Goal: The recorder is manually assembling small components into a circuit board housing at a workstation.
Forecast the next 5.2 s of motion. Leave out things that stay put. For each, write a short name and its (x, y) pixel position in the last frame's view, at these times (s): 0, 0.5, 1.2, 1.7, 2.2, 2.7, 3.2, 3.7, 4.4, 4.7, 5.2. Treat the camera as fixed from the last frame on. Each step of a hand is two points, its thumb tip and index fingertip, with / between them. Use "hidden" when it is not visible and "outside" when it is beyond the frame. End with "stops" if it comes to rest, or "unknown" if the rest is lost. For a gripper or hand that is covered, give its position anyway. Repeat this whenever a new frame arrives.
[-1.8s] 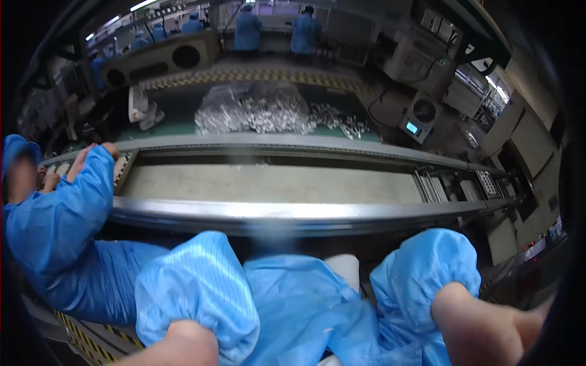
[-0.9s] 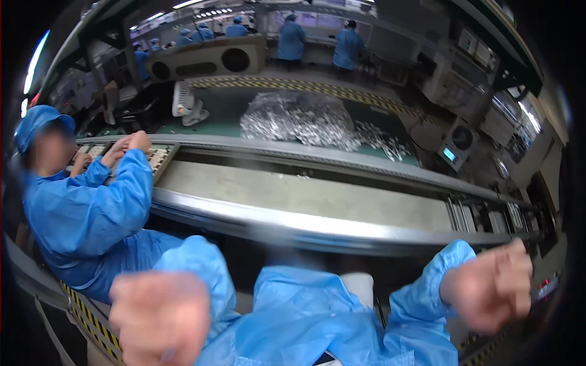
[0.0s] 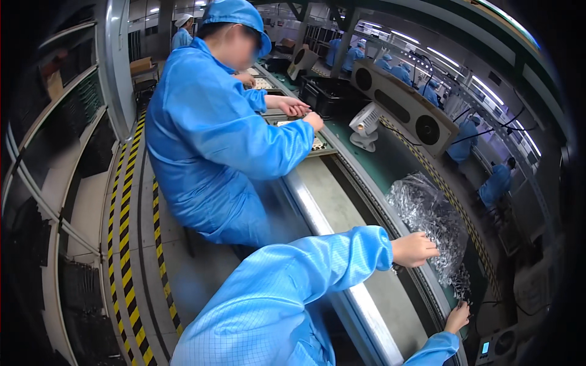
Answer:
green carrier tray with circuit board: (309, 142) (309, 142) (309, 142) (309, 142) (309, 142) (309, 142) (309, 142) (309, 142) (403, 303) (402, 312) (402, 312)
short white wire with connector: hidden hidden hidden hidden (458, 270) (449, 280) (443, 278) (459, 280) (446, 282) (439, 280) (437, 281)
short white wire with connector: hidden hidden hidden hidden hidden hidden (441, 273) (460, 274) (447, 277) (439, 278) (433, 275)
left hand: (422, 262)/(434, 257) (423, 299)/(432, 297) (422, 299)/(429, 297) (422, 300)/(430, 298) (443, 279)/(455, 256) (445, 265)/(446, 265) (441, 264)/(443, 254) (419, 276)/(434, 253) (396, 267)/(400, 242) (438, 265)/(443, 264) (434, 270)/(434, 271)
right hand: (457, 309)/(461, 303) (459, 305)/(461, 302) (471, 298)/(475, 295) (480, 299)/(483, 296) (457, 284)/(459, 279) (446, 290)/(447, 286) (444, 289)/(446, 284) (456, 292)/(458, 287) (444, 289)/(445, 284) (441, 290)/(441, 284) (439, 291)/(440, 282)

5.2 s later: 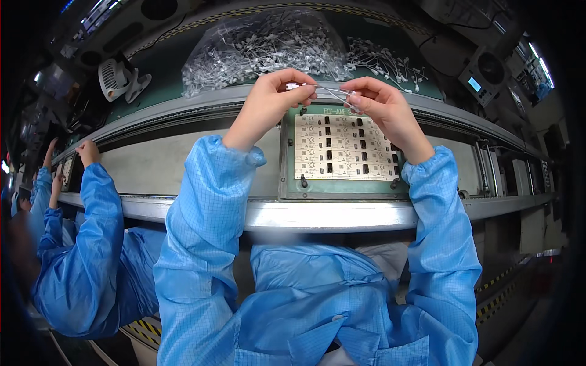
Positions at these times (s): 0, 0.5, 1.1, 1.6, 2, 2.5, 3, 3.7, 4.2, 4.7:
short white wire with connector: (333, 91) (345, 95) (345, 93) (354, 82) (339, 88) (339, 85) (323, 97) (330, 99) (329, 101) (335, 102)
short white wire with connector: (320, 91) (331, 99) (344, 105) (313, 101) (295, 99) (298, 105) (297, 90) hidden hidden (290, 97)
left hand: (312, 88)/(316, 86) (324, 92)/(329, 87) (331, 96)/(337, 91) (291, 79)/(293, 75) (298, 111)/(301, 109) (298, 109)/(298, 104) (300, 91)/(301, 85) (302, 81)/(304, 81) (297, 97)/(299, 91) (294, 121)/(293, 119)
right hand: (350, 97)/(340, 86) (343, 112)/(332, 95) (354, 92)/(345, 85) (371, 76)/(365, 75) (354, 96)/(350, 91) (351, 103)/(347, 95) (340, 115)/(336, 108) (344, 122)/(342, 118) (362, 120)/(348, 115) (386, 70)/(385, 64)

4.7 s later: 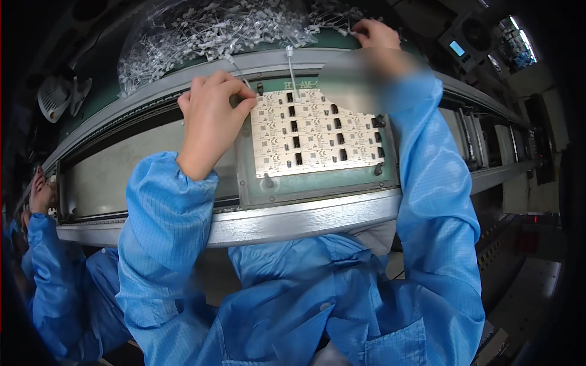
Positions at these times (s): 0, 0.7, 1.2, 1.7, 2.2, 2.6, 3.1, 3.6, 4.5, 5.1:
short white wire with connector: (348, 32) (391, 26) (375, 46) (392, 44) (385, 41) (370, 59) (332, 70) (333, 72) (338, 71) (338, 71)
short white wire with connector: hidden hidden hidden hidden (361, 30) (331, 40) (259, 76) (257, 83) stops
short white wire with connector: hidden hidden hidden hidden hidden hidden hidden hidden (366, 16) (402, 41)
left hand: (247, 102)/(246, 100) (247, 115)/(250, 108) (297, 29)/(300, 20) (329, 31)/(339, 23) (345, 33)/(350, 31) outside (243, 100)/(244, 95) (253, 112)/(250, 112) stops
right hand: (356, 32)/(355, 25) (399, 44)/(395, 38) (376, 61)/(371, 56) (393, 48)/(387, 40) (389, 51)/(387, 47) (363, 68)/(362, 66) (346, 96)/(347, 95) (359, 106)/(352, 100) (367, 11)/(367, 10) (417, 31)/(411, 23)

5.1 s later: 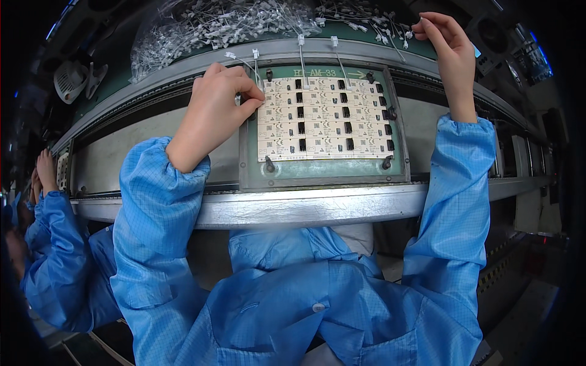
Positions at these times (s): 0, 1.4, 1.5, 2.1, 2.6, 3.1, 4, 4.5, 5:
short white wire with connector: (411, 32) (373, 44) (355, 63) (353, 72) stops
short white wire with connector: hidden hidden hidden (284, 44) (297, 59) (310, 67) (307, 74) stops
short white wire with connector: (396, 48) (396, 48) (396, 48) (396, 48) (398, 48) (392, 45) (386, 42) (349, 81) (350, 84)
left hand: (254, 100)/(255, 99) (333, 5)/(330, 3) outside (287, 46)/(283, 40) (309, 101)/(311, 99) (298, 96)/(298, 94) (315, 7)/(317, 0) outside (341, 4)/(342, 8)
right hand: (427, 23)/(421, 15) (368, 64)/(372, 60) (357, 81)/(359, 78) (362, 100)/(362, 96) (409, 58)/(412, 48) (403, 57)/(401, 51) (390, 52)/(389, 50) (359, 110)/(363, 106) (364, 115)/(367, 112)

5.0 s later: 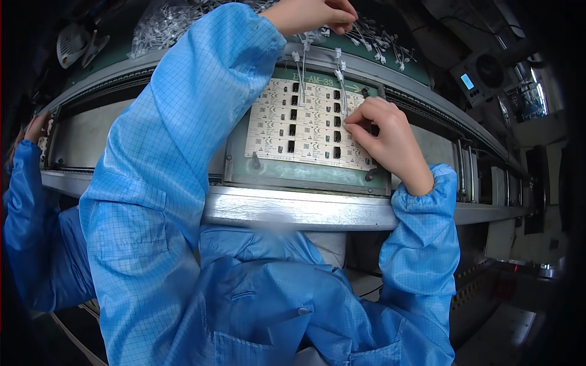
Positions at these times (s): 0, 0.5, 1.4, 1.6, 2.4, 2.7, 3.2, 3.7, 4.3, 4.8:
short white wire with connector: (355, 27) (312, 33) (267, 82) (267, 82) (269, 82) (268, 83) (271, 82) (269, 82) (273, 66) (273, 66)
short white wire with connector: hidden hidden hidden hidden hidden hidden hidden (397, 45) (387, 80) (358, 96)
left hand: (350, 18)/(350, 22) (314, 27)/(312, 26) (251, 113)/(252, 112) (250, 115)/(252, 113) (255, 112)/(255, 112) (253, 114)/(255, 113) (254, 109)/(255, 109) (258, 113)/(257, 110) (294, 73)/(284, 67) (324, 35)/(323, 33)
right hand: (351, 126)/(354, 124) (364, 141)/(357, 130) (333, 29)/(332, 24) (355, 33)/(350, 25) (366, 42)/(362, 34) (334, 31)/(334, 27) (373, 28)/(361, 20) (398, 37)/(398, 35) (418, 100)/(406, 82) (371, 125)/(365, 116)

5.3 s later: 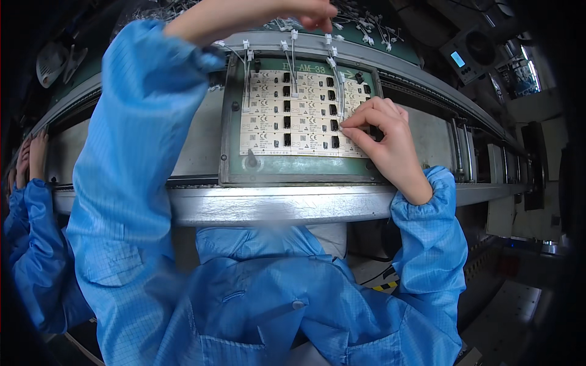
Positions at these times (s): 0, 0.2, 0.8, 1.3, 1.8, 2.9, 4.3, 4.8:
short white wire with connector: (333, 29) (274, 39) (290, 63) (293, 71) (292, 77) stops
short white wire with connector: hidden hidden hidden hidden hidden (367, 18) (297, 91) (298, 92)
short white wire with connector: hidden hidden hidden hidden hidden hidden (237, 47) (245, 59)
left hand: (335, 9)/(327, 11) (274, 37)/(269, 30) (290, 102)/(290, 100) (280, 109)/(279, 105) (278, 111)/(275, 107) (292, 13)/(302, 9) (229, 44)/(239, 34) (237, 94)/(238, 87)
right hand: (351, 130)/(351, 126) (348, 131)/(347, 127) (371, 38)/(364, 30) (345, 17)/(342, 15) outside (396, 20)/(390, 18) (311, 123)/(311, 118) (338, 115)/(319, 107)

